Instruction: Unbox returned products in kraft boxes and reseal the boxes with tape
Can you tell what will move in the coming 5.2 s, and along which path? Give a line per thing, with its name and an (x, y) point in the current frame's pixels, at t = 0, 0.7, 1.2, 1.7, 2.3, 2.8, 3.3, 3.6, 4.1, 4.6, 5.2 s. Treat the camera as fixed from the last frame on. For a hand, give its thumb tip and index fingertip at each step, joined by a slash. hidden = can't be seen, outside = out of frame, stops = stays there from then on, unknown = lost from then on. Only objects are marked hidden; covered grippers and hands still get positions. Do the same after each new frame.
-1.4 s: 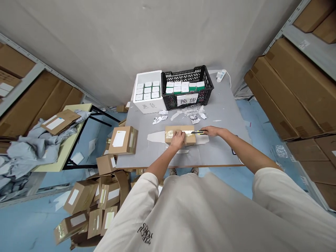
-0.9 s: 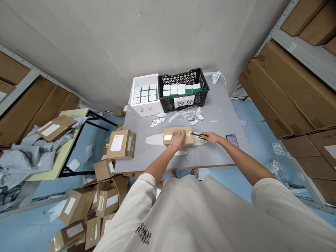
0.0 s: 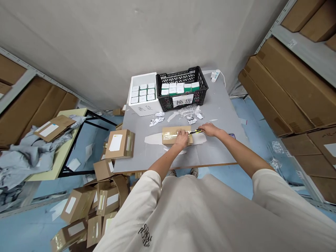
black and yellow utility knife: (198, 131) (201, 136) (201, 136) (199, 136) (198, 135) (199, 133) (206, 126) (197, 125) (184, 127) (188, 130) (193, 133)
left hand: (188, 144)/(188, 134) (188, 143)/(188, 133) (183, 135)/(185, 131) (182, 134)/(184, 127) (182, 133)/(184, 128) (181, 133)/(184, 129) (182, 133)/(184, 129) (184, 137)/(183, 130) (169, 144)/(169, 140) (175, 135)/(174, 130) (180, 143)/(179, 131)
right hand: (201, 130)/(198, 131) (202, 138)/(200, 139) (204, 137)/(200, 135) (202, 139)/(198, 134) (200, 137)/(197, 133) (201, 135)/(197, 131) (207, 129)/(205, 123) (197, 128)/(196, 124) (185, 131)/(184, 129) (187, 133)/(187, 131) (190, 132)/(192, 131)

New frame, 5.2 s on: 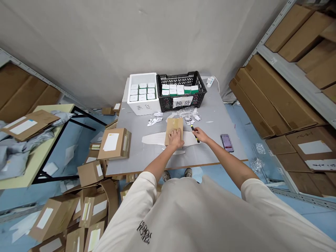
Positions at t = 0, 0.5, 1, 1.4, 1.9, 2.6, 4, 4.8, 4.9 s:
small taped kraft box: (174, 132) (170, 137) stops
black and yellow utility knife: (195, 132) (189, 137) (193, 137) (191, 133) (193, 137) (197, 142) (193, 135) (198, 144) (198, 143)
left hand: (182, 142)/(181, 130) (175, 146)/(178, 135) (176, 146)/(178, 138) (176, 147)/(178, 138) (176, 147)/(178, 138) (176, 147)/(177, 139) (182, 147)/(182, 138) (183, 145)/(183, 137) (183, 145)/(183, 135)
right hand: (192, 131)/(193, 131) (186, 134)/(187, 134) (193, 138)/(193, 139) (193, 135)/(191, 135) (194, 139)/(194, 140) (192, 142)/(194, 144) (193, 137)/(192, 137) (194, 144)/(196, 145) (195, 142)/(196, 143)

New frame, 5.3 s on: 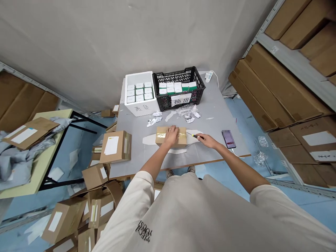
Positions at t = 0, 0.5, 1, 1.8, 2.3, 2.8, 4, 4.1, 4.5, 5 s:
black and yellow utility knife: (198, 137) (188, 140) (186, 139) (206, 130) (204, 132) hidden hidden hidden (165, 150) (165, 150)
left hand: (177, 135)/(179, 129) (178, 135)/(179, 129) (179, 135)/(178, 130) (178, 137)/(178, 132) (163, 144)/(160, 137) (163, 145)/(159, 138) (160, 145)/(159, 142) (159, 146)/(158, 145) (163, 155)/(166, 146) (160, 155)/(157, 141)
right hand: (198, 138)/(195, 137) (194, 142)/(192, 137) (192, 141)/(190, 136) (205, 134)/(205, 132) (202, 139)/(204, 137) (194, 136)/(192, 133) (176, 132)/(178, 130) (176, 133)/(178, 130) (175, 138)/(179, 128) (175, 138)/(179, 127)

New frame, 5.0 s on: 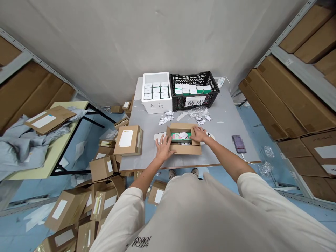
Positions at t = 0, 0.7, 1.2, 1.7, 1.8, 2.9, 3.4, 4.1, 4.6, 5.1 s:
green and white product carton: (182, 137) (182, 137) (182, 137) (178, 136) (176, 137) (182, 136) (180, 138) (199, 114) (211, 125) (212, 131)
left hand: (175, 151)/(173, 137) (174, 149)/(175, 129) (177, 149)/(173, 129) (176, 149)/(173, 129) (176, 149)/(173, 129) (176, 149)/(172, 129) (176, 150)/(172, 129) (177, 149)/(173, 129) (177, 148)/(175, 130) (178, 146)/(174, 135)
right hand: (190, 137)/(193, 127) (197, 136)/(197, 127) (206, 134)/(208, 132) (185, 136)/(181, 134) (181, 138)/(179, 137) (178, 143)/(176, 137) (181, 144)/(177, 138) (198, 120)/(202, 108) (209, 129)/(214, 123) (211, 133)/(217, 123)

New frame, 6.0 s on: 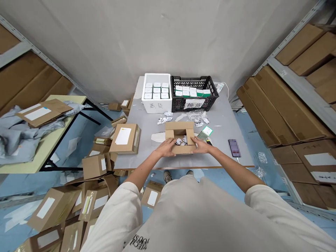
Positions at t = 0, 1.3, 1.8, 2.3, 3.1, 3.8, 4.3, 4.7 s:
small taped kraft box: (180, 138) (159, 127) stops
black and yellow utility knife: (209, 143) (209, 143) (209, 143) (209, 143) (213, 143) (216, 146) stops
green and white product carton: (205, 134) (205, 134) (213, 132) (207, 137) (198, 139) (202, 134) (197, 134) (198, 134)
left hand: (175, 156)/(177, 139) (177, 138)/(178, 129) (212, 139)/(209, 128) (201, 143)/(199, 131) (204, 142)/(203, 133) (202, 140)/(199, 129) (197, 141)/(190, 127) (197, 141)/(193, 127)
right hand: (192, 154)/(190, 136) (191, 134)/(190, 128) (217, 134)/(213, 128) (213, 137)/(210, 134) (214, 142)/(211, 140) (204, 138)/(203, 128) (200, 136)/(198, 131) (199, 128)/(198, 126)

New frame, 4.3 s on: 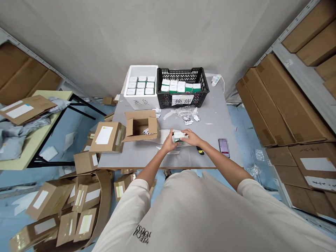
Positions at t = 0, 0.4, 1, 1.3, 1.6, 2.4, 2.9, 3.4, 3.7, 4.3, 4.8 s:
green and white product carton: (178, 137) (178, 136) (179, 139) (179, 139) (179, 140) (177, 138) (174, 138) (177, 139) (177, 138) (179, 129) (179, 129)
pale green bottle: hidden hidden hidden hidden (179, 138) (177, 138) (176, 137) (178, 133) (189, 123) (194, 124) (195, 123)
left hand: (178, 143)/(172, 128) (178, 143)/(174, 128) (177, 144)/(181, 134) (177, 144)/(180, 136) (178, 145)/(178, 137) (175, 144)/(176, 136) (175, 145)/(175, 135) (175, 144)/(174, 129) (176, 145)/(175, 131) (194, 133)/(190, 125) (195, 129)/(191, 122)
right hand: (181, 138)/(181, 133) (181, 129)/(181, 126) (185, 135)/(180, 130) (186, 135)/(181, 133) (185, 136)/(181, 136) (179, 140)/(180, 138) (177, 140)/(177, 134) (184, 130)/(187, 125) (196, 120)/(201, 115) (199, 116)/(202, 110) (198, 125)/(195, 119)

